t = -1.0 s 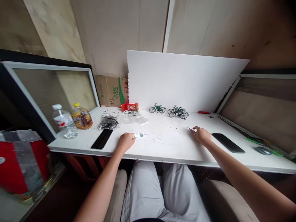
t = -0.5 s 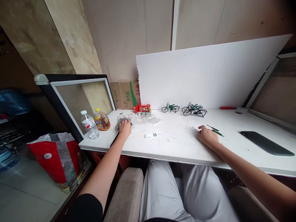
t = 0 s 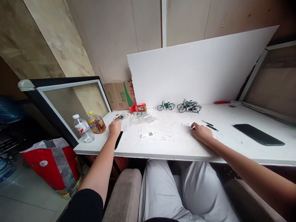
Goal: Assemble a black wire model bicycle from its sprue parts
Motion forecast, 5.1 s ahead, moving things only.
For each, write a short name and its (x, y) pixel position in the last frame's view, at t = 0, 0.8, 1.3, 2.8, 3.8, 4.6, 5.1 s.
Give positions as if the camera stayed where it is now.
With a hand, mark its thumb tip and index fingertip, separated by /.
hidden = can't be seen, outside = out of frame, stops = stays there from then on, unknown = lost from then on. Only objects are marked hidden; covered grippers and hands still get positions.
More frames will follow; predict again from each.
small screwdriver: (191, 127) (183, 125) stops
clear plastic parts bag: (119, 118) (147, 124) (149, 132) (153, 137) (153, 139) (154, 136) (152, 135)
bundle of black bicycle parts: (119, 118) (147, 124) (149, 133) (153, 137) (154, 140) (161, 137) (163, 137)
left hand: (121, 123)/(122, 123) (135, 120)/(134, 118) (148, 128)/(146, 119) (150, 132)/(148, 128) (152, 134)/(150, 131) (148, 132)/(149, 132) (147, 132)/(148, 132)
right hand: (194, 131)/(192, 128) (166, 123)/(168, 116) (162, 131)/(166, 125) (171, 133)/(167, 135) (163, 139)/(165, 142) (171, 135)/(178, 143) (173, 135)/(175, 140)

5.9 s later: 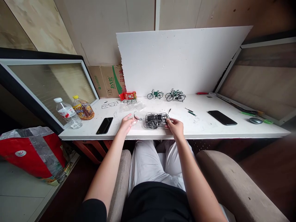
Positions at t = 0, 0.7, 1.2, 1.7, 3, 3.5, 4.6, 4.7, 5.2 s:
clear plastic parts bag: (138, 119) (132, 115) (133, 113) (132, 109) (143, 108) (136, 103) (135, 105) (136, 105) (130, 108)
left hand: (135, 118)/(131, 114) (121, 115)/(118, 112) (126, 113)/(123, 108) (129, 110)/(129, 109) (144, 115)/(147, 110) (132, 106)/(135, 103) (132, 107)/(133, 105) (133, 108)/(134, 105) (125, 109)/(126, 108)
right hand: (166, 118)/(168, 118) (170, 118)/(172, 116) (170, 120)/(169, 117) (170, 120)/(167, 118) (168, 121)/(165, 119) (159, 123)/(156, 119) (150, 129)/(147, 118) (150, 129)/(145, 119) (149, 129)/(145, 123)

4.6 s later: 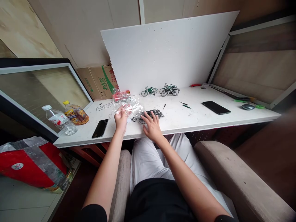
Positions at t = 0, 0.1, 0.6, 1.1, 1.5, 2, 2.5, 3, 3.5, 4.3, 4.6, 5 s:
clear plastic parts bag: (127, 104) (128, 104) (123, 108) (110, 111) (108, 111) (104, 110) stops
bundle of black bicycle parts: (151, 115) (151, 115) (151, 114) (149, 115) (149, 115) (149, 115) (146, 115) (150, 115) (150, 115) (141, 112) (137, 114) (137, 114)
black rectangular sprue frame: hidden hidden hidden hidden hidden hidden (150, 113) (153, 105) (164, 101) (165, 105) (165, 105) (168, 105)
left hand: (124, 107)/(126, 105) (125, 107)/(127, 105) (118, 110)/(119, 108) (108, 117)/(106, 114) (109, 117)/(107, 112) (113, 111)/(113, 110) (139, 118)/(140, 113) (126, 110)/(127, 107) (140, 115)/(139, 110) (145, 112)/(143, 109) (166, 114)/(161, 117) (162, 113)/(160, 115)
right hand: (145, 126)/(141, 116) (145, 127)/(139, 117) (144, 127)/(140, 121) (145, 125)/(143, 119) (146, 124)/(143, 121) (148, 123)/(146, 117) (155, 119)/(152, 111) (160, 107)/(156, 104) (169, 101)/(166, 102) (171, 104)/(169, 107) stops

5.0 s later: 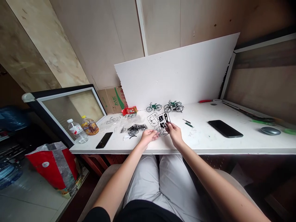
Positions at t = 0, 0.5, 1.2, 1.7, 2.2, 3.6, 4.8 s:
black rectangular sprue frame: (164, 123) (167, 124) (152, 133) (154, 132) (154, 135) (149, 126) (153, 126)
thin black wire sprue: (154, 122) (147, 129) hidden hidden hidden hidden hidden
left hand: (158, 130)/(157, 132) (146, 128)/(143, 129) (146, 128)/(146, 130) (150, 126)/(150, 127) (149, 127)/(148, 128) (148, 128)/(144, 128) unknown
right hand: (168, 123)/(166, 125) (169, 123)/(170, 122) (155, 128)/(153, 127) (152, 126)/(149, 126) (151, 128)/(148, 127) (151, 127)/(152, 125) (156, 120)/(158, 125)

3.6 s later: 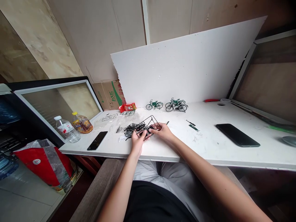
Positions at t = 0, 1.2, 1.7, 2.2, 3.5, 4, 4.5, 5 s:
black rectangular sprue frame: (148, 128) (152, 128) (152, 128) (152, 127) (152, 133) stops
right hand: (150, 129)/(151, 126) (156, 121)/(158, 127) (156, 121)/(158, 126) (156, 121)/(158, 126) (150, 129)/(149, 129) (150, 129)/(148, 131) (153, 128)/(146, 128) (152, 128)/(147, 127)

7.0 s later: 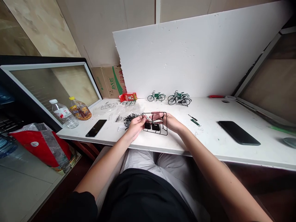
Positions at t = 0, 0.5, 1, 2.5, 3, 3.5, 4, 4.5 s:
black rectangular sprue frame: (155, 123) (155, 126) (150, 127) (152, 123) (150, 121) stops
left hand: (147, 118)/(147, 117) (148, 118)/(148, 119) (143, 114)/(142, 116) (151, 118)/(151, 118) (148, 116)/(147, 117) (149, 118)/(149, 117) (147, 115)/(147, 116) (148, 115)/(147, 116)
right hand: (158, 113)/(152, 115) (155, 125)/(153, 122) (156, 121)/(159, 124) (157, 118)/(155, 120) (152, 121)/(147, 120) (152, 115)/(155, 120) (153, 118)/(149, 116) (153, 117)/(148, 115)

